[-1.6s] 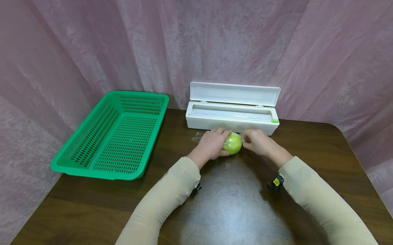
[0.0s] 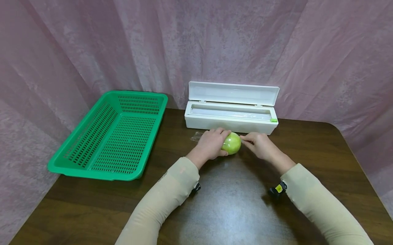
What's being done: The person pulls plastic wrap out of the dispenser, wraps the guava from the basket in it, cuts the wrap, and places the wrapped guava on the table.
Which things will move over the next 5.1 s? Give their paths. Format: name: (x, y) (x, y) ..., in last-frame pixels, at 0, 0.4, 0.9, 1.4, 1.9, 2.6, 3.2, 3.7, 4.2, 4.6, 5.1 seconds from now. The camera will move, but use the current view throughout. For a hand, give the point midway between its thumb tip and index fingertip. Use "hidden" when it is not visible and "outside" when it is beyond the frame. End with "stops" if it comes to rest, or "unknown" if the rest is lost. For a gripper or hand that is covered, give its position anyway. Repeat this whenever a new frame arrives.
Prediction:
right hand: (238, 139) (238, 141) (238, 142) (239, 142) (229, 139) (227, 142) unknown

